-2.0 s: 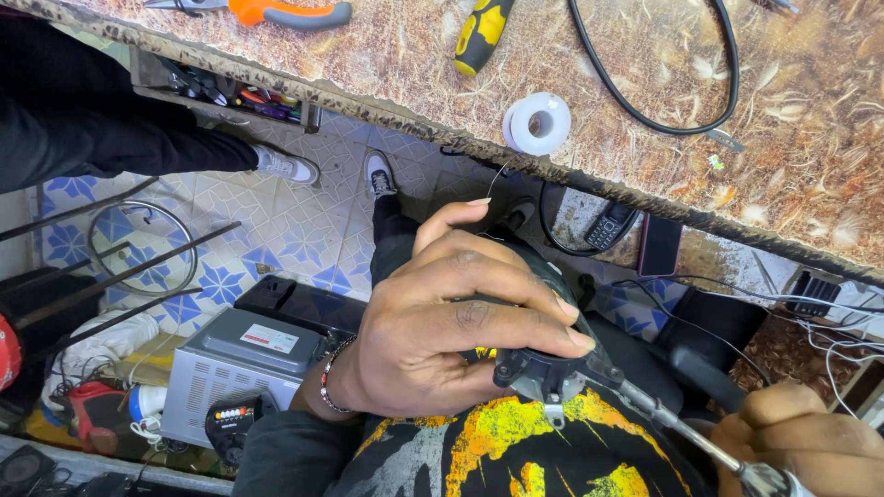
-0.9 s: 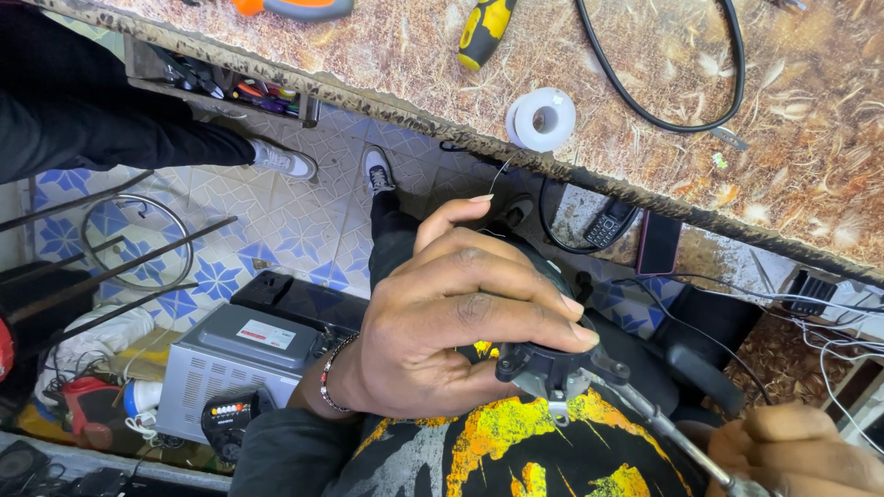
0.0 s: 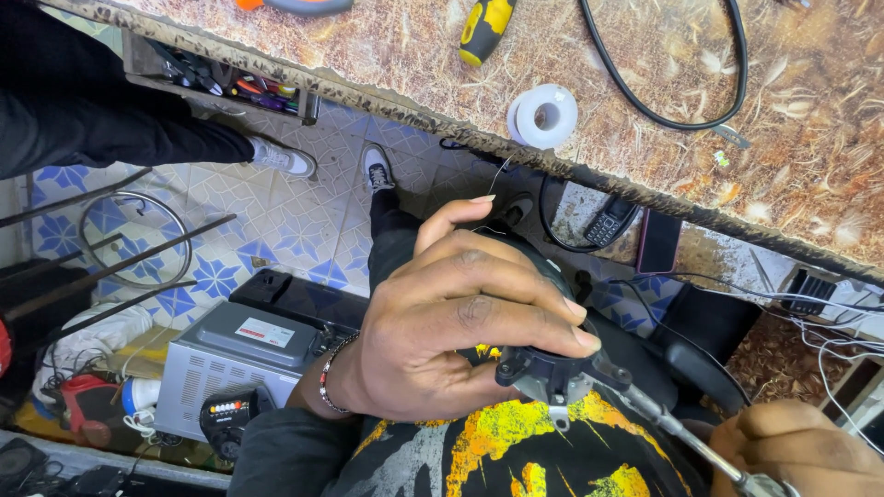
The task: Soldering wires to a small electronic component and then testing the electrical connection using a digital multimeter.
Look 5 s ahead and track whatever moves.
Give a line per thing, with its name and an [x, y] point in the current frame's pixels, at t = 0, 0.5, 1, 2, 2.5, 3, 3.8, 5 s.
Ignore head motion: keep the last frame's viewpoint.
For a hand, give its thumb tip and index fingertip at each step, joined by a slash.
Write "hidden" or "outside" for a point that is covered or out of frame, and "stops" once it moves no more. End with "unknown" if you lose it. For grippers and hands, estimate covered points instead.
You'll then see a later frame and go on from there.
black round kettle connector: [550, 374] [548, 372] [556, 373] [557, 369] [564, 365] [534, 326] [527, 323] [547, 345]
soldering iron: [728, 469] [722, 477] [735, 472] [731, 474] [740, 470] [693, 291] [623, 249] [753, 433]
left hand: [538, 386]/[580, 339] [527, 386]/[578, 336] [548, 346]/[585, 341] [537, 385]/[590, 341] [554, 379]/[594, 339] [531, 339]/[546, 299] [526, 338]/[547, 299] [552, 354]/[571, 317]
right hand: [716, 410]/[736, 481] [744, 421]/[765, 479] [853, 453]/outside [831, 459]/[841, 446] [862, 440]/[881, 437] [731, 305]/[698, 303] [632, 231]/[630, 242] [800, 396]/[768, 443]

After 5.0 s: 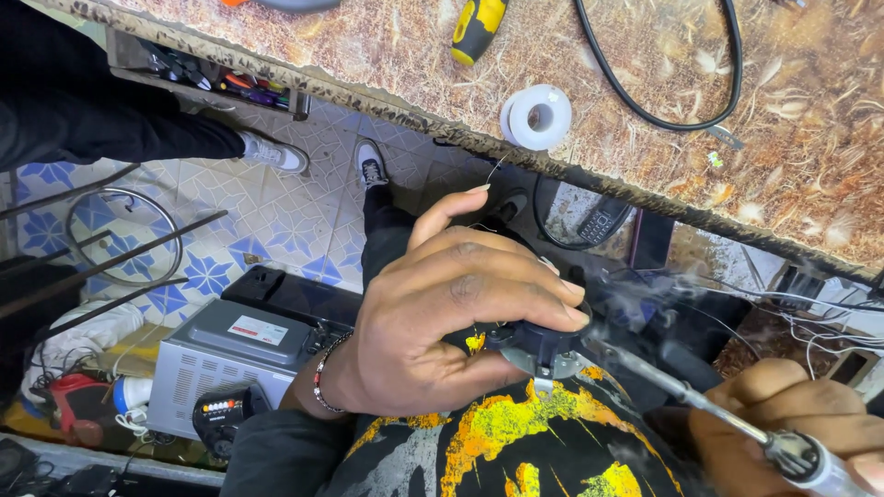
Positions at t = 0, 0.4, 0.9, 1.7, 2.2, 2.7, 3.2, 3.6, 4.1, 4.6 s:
black round kettle connector: [544, 345] [543, 346] [543, 343] [546, 349] [552, 350] [542, 353] [541, 361] stops
soldering iron: [746, 428] [737, 434] [724, 446] [725, 461] [721, 467] [754, 459] [742, 447] [742, 447] [742, 448] [755, 464]
left hand: [549, 354]/[568, 316] [548, 350]/[567, 318] [547, 343]/[565, 316] [556, 356]/[571, 323] [546, 345]/[578, 321] [543, 350]/[571, 329] stops
right hand: [792, 391]/[762, 438] [718, 378]/[740, 441] [792, 409]/[814, 411] [807, 414]/[841, 413] [817, 463]/[835, 482] [739, 405]/[777, 465] [698, 399]/[711, 431] [695, 422]/[717, 443] [696, 407]/[713, 433] [753, 454]/[750, 472]

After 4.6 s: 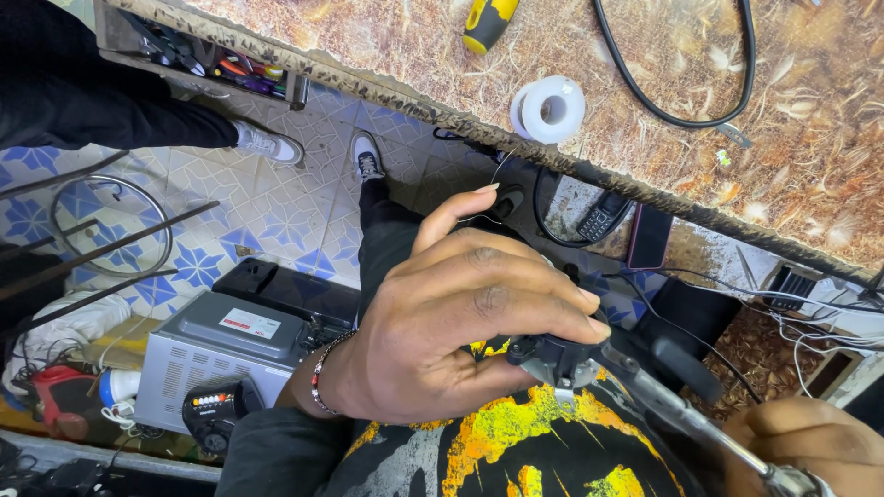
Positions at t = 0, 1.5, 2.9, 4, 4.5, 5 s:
black round kettle connector: [558, 356] [561, 355] [540, 343] [626, 374] [680, 432] [675, 481]
soldering iron: [749, 458] [725, 469] outside outside hidden hidden
left hand: [565, 352]/[588, 328] [565, 349]/[591, 327] [547, 355]/[557, 314] [645, 401]/[643, 346] [674, 455]/[708, 414] outside/[705, 453]
right hand: [746, 448]/[744, 466] [739, 444]/[768, 458] outside outside [722, 485]/[796, 391] [703, 458]/[718, 428]

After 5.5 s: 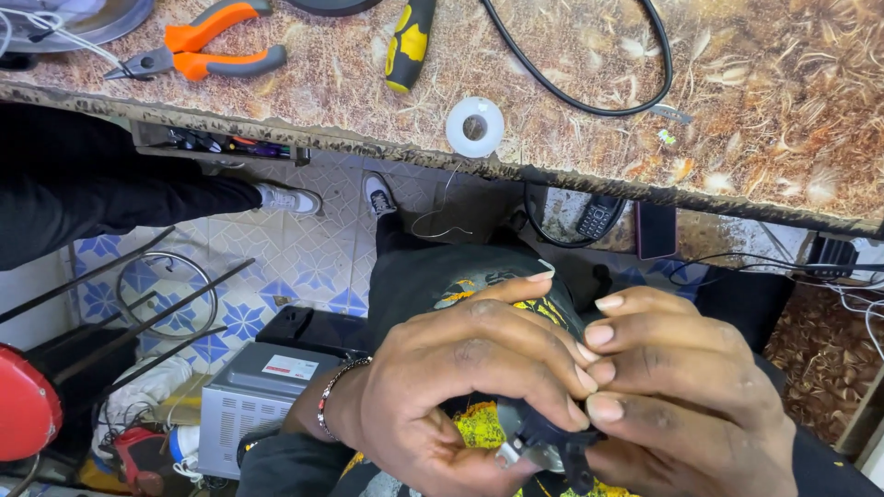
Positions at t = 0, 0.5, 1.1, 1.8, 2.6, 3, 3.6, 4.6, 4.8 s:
black round kettle connector: [552, 439] [545, 439] [542, 437] [537, 435] [536, 435] [537, 433] [543, 418] [578, 172] [587, 154]
left hand: [538, 463]/[570, 413] [527, 455]/[557, 417] [523, 453]/[556, 417] [521, 445]/[554, 418] [492, 444]/[538, 410] [486, 439]/[544, 406] [491, 421]/[552, 391] [482, 266]/[484, 218] [413, 256]/[419, 223]
right hand: [584, 450]/[604, 404] [578, 447]/[597, 418] [578, 445]/[592, 404] [566, 437]/[591, 406] [575, 437]/[609, 420] [598, 430]/[602, 405] [592, 434]/[601, 373] [561, 203]/[584, 157] [571, 190]/[586, 134]

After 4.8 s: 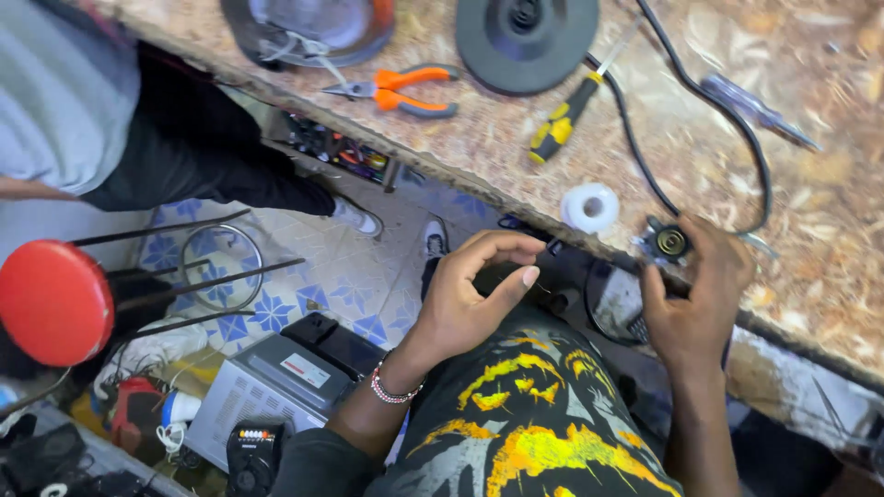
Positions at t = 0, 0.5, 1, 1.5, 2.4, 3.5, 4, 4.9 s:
red digital multimeter: hidden hidden outside outside [5, 336] [481, 163] [496, 115] [492, 116]
left hand: [530, 268]/[537, 246] [235, 74]/[250, 73] outside outside outside/[87, 253] [480, 152]/[467, 139] [490, 99]/[467, 58] [468, 99]/[461, 87]
right hand: [652, 266]/[681, 223] [695, 272]/[700, 282] [648, 300]/[637, 290] [682, 306]/[663, 298] [352, 388]/[317, 351] [527, 309]/[519, 314] [527, 308]/[512, 303] [536, 303]/[515, 301]

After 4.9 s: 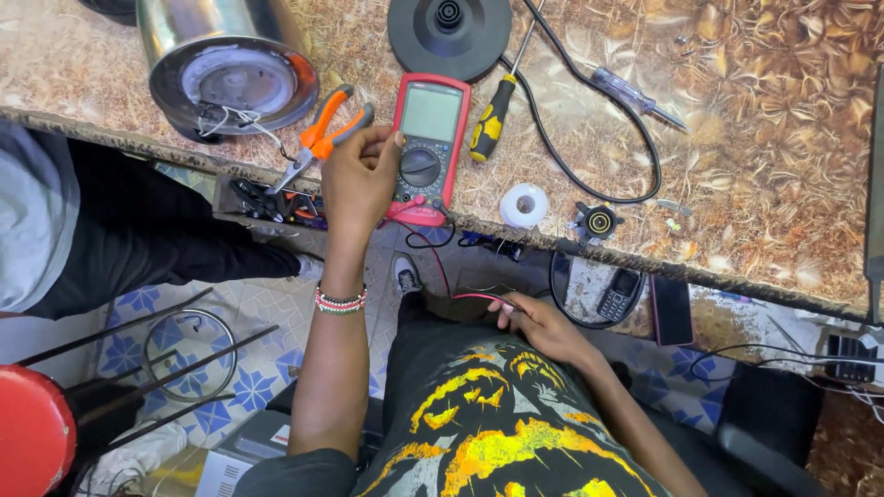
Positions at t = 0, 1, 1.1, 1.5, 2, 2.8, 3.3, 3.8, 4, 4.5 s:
red test probe with lead: [508, 306] [506, 300] [506, 299] [513, 307] [523, 320] [680, 337] [646, 308] [834, 313] [809, 321] [673, 306]
black test probe with lead: [522, 312] [520, 304] [520, 304] [532, 313] [549, 327] [704, 350] [546, 285] [514, 232] [541, 295] [610, 280]
left hand: [396, 139]/[389, 130] [382, 161]/[401, 144] [379, 163]/[401, 143] [509, 324]/[529, 296] [481, 317]/[485, 330] [493, 354]/[510, 307] [570, 283]/[586, 256] [540, 227]/[568, 218] [582, 262]/[604, 250] [637, 366]/[649, 245]
right hand: [510, 307]/[491, 311] [512, 304]/[493, 308] [513, 304]/[494, 308] [505, 313]/[494, 318] [528, 330]/[527, 334] [725, 429]/[693, 378] [671, 356]/[664, 328] [801, 311]/[804, 286] [776, 313]/[793, 302] [662, 316]/[645, 300]

